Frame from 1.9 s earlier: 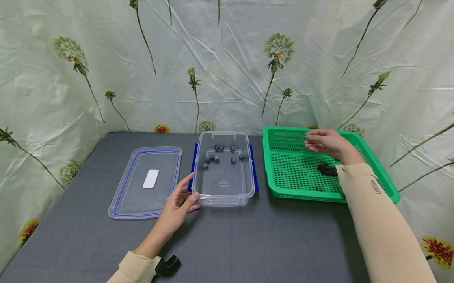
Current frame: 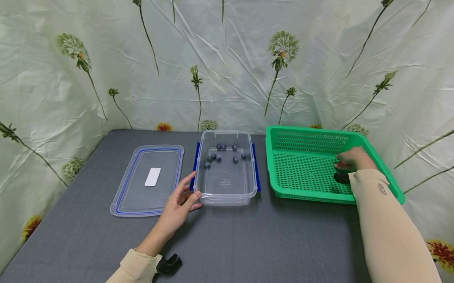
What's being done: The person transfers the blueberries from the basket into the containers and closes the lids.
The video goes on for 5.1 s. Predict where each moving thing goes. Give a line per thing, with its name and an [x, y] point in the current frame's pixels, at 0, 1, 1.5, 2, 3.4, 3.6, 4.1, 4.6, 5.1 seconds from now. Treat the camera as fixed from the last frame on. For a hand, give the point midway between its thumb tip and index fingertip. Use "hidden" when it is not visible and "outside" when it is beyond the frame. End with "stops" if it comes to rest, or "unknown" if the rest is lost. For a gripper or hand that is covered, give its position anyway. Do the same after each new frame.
blueberry: hidden hidden hidden hidden [313, 150] [309, 148] [297, 144] [281, 143] [264, 146]

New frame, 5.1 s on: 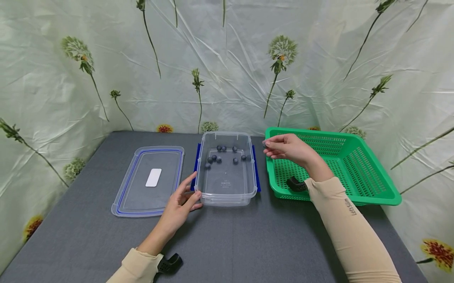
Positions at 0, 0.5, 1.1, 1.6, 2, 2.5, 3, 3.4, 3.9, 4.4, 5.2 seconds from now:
blueberry: [265, 145] [250, 148] [237, 149] [246, 190] stops
left hand: [197, 184] [197, 184] [196, 184] [197, 184] [197, 184] [197, 184] [195, 183] [182, 180] [146, 170] [116, 164] [113, 169]
right hand: [263, 145] [249, 148] [234, 149] [231, 148] [229, 150] [228, 151] [221, 153] [208, 158] [181, 166] [161, 176] [159, 177]

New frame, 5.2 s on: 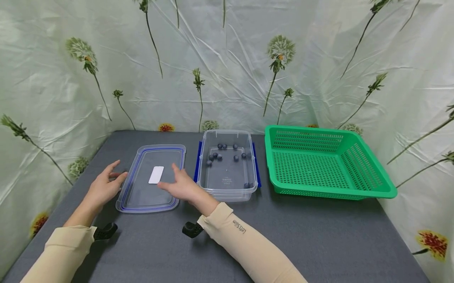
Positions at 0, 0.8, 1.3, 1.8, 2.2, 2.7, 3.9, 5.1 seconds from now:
clear lid with blue seal: [153, 178] [148, 179] [144, 174] [147, 166] [161, 158] [186, 155] [235, 158] [234, 159]
left hand: [117, 166] [119, 172] [113, 171] [116, 162] [128, 154] [150, 150] [197, 157] [196, 153]
right hand: [162, 174] [164, 171] [161, 166] [169, 159] [189, 151] [217, 147] [269, 155] [269, 151]

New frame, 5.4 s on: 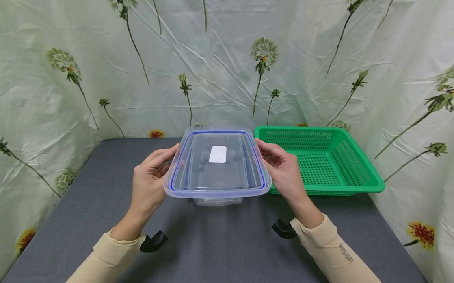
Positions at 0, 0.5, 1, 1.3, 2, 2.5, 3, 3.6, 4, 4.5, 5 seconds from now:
clear lid with blue seal: [218, 158] [219, 144] [219, 137] [216, 140] [215, 151] [216, 152] [216, 155] [217, 157] stops
left hand: [177, 156] [181, 155] [180, 147] [178, 145] [184, 146] [188, 147] [190, 151] [191, 154] stops
right hand: [254, 150] [254, 148] [252, 143] [252, 139] [242, 145] [239, 146] [237, 149] [237, 151] [237, 157] [237, 159] [237, 161]

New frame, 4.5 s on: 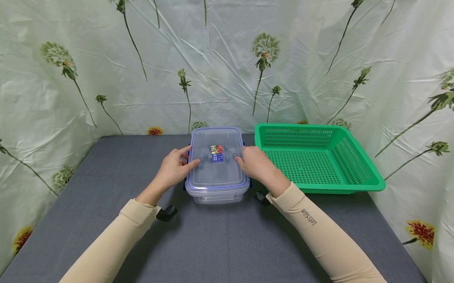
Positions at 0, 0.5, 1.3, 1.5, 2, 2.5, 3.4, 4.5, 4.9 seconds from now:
clear lid with blue seal: [217, 157] [217, 159] [217, 160] [217, 161] [216, 161] [211, 162] [208, 163] stops
clear container with blue latches: [218, 169] [218, 169] [218, 169] [218, 169] [217, 170] [212, 171] [208, 172] stops
left hand: [192, 153] [191, 155] [191, 156] [192, 156] [191, 157] [186, 158] [178, 162] stops
right hand: [237, 157] [237, 160] [237, 158] [237, 160] [237, 156] [232, 156] [230, 163] [230, 158] [231, 159]

